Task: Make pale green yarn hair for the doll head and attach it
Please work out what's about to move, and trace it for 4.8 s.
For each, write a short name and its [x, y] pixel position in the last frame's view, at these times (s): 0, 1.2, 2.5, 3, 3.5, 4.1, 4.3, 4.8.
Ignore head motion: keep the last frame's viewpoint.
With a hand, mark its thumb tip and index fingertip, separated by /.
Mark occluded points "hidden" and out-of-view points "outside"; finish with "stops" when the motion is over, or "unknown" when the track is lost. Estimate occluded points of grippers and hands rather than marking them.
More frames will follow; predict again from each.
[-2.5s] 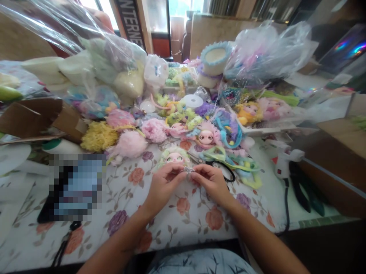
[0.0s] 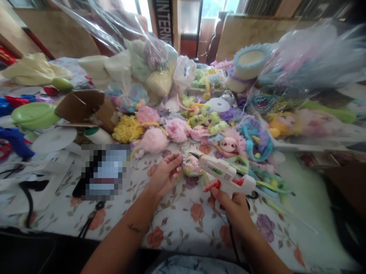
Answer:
right hand: [211, 187]/[207, 192] [211, 186]/[209, 197] [210, 187]/[209, 198] [209, 188]/[209, 199] stops

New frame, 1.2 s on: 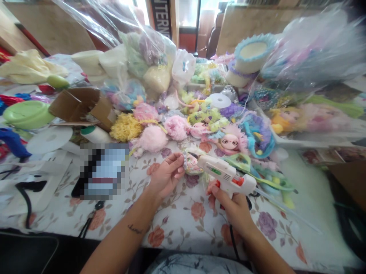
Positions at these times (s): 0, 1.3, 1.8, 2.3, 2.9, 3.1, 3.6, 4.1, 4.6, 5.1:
white hot glue gun: [226, 175] [225, 175] [224, 176] [224, 176] [222, 177] [222, 177] [222, 178] stops
left hand: [186, 158]/[182, 157] [186, 157]/[181, 157] [186, 157]/[181, 157] [185, 156]/[180, 156] [183, 156]/[179, 155] [182, 156]/[178, 155] [181, 155]/[178, 154] [180, 155]/[177, 154] stops

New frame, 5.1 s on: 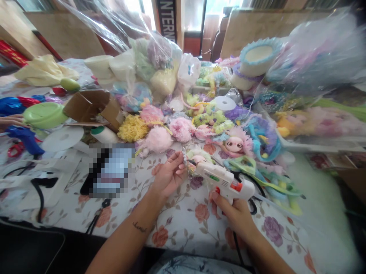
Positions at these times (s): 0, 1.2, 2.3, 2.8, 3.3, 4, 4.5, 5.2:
small silver tiara: [185, 159] [183, 157] [183, 161] [187, 161] [191, 161] [209, 171] [207, 178] [235, 164]
white hot glue gun: [225, 180] [224, 181] [301, 187] outside [365, 199] stops
right hand: [212, 191]/[212, 203] [212, 192]/[212, 203] [264, 190]/[255, 184] [331, 190]/[333, 199] [354, 223]/[354, 215] [210, 174]/[212, 179] [213, 178]/[217, 186] [242, 164]/[243, 171]

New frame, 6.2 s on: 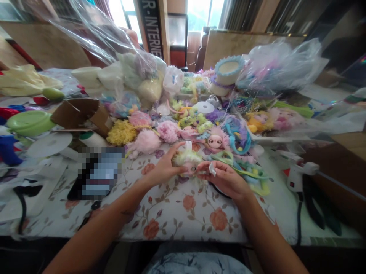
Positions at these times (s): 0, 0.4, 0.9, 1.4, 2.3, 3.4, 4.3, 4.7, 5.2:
small silver tiara: [212, 168] [204, 154] [200, 152] [192, 153] [194, 150] [190, 151] [189, 152] [189, 153] [190, 156]
left hand: [190, 167]/[185, 143] [187, 174]/[184, 145] [188, 172]/[189, 157] [187, 171]/[184, 155] [187, 171]/[186, 156] [186, 169]/[185, 154] [186, 170]/[187, 153] stops
right hand: [215, 168]/[214, 170] [211, 153]/[210, 156] [205, 151]/[205, 156] [197, 153]/[198, 157] [199, 149]/[200, 154] [194, 151]/[197, 156] [195, 152]/[197, 157] [194, 153]/[197, 158] [195, 155]/[196, 159]

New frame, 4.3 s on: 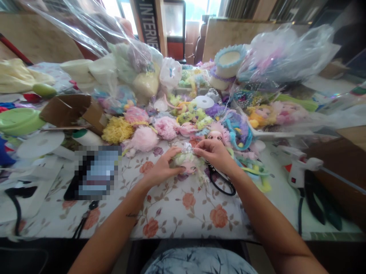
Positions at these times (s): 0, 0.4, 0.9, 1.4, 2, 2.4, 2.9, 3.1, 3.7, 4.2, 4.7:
left hand: [186, 168]/[186, 151] [185, 168]/[186, 150] [187, 168]/[186, 148] [187, 167]/[191, 147] [189, 169]/[190, 149] [188, 165]/[190, 149] [186, 165]/[189, 150] [186, 165]/[188, 150] [186, 159]/[186, 145] stops
right hand: [194, 149]/[197, 154] [193, 151]/[196, 155] [194, 153]/[195, 156] [195, 152]/[197, 155] [195, 154]/[196, 158] [195, 153]/[196, 158] [194, 153]/[194, 159] [194, 153]/[194, 159] [203, 155]/[204, 148] [189, 168]/[197, 145] [190, 168]/[196, 146]

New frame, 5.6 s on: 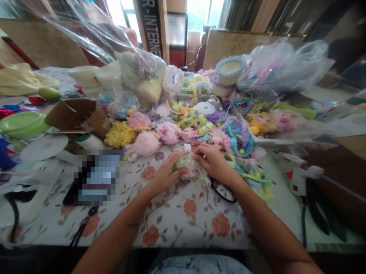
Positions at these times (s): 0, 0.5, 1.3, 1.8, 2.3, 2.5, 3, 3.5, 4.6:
left hand: [188, 169]/[189, 151] [187, 168]/[188, 151] [186, 157]/[186, 158] [186, 157]/[186, 158] [186, 156]/[187, 157] [186, 156]/[186, 159] [190, 149]/[188, 149] [193, 150]/[188, 153] [192, 155]/[187, 157]
right hand: [195, 155]/[195, 160] [194, 156]/[195, 160] [196, 156]/[196, 161] [197, 157]/[196, 161] [192, 166]/[193, 154] [191, 166]/[194, 153] [190, 169]/[197, 149] stops

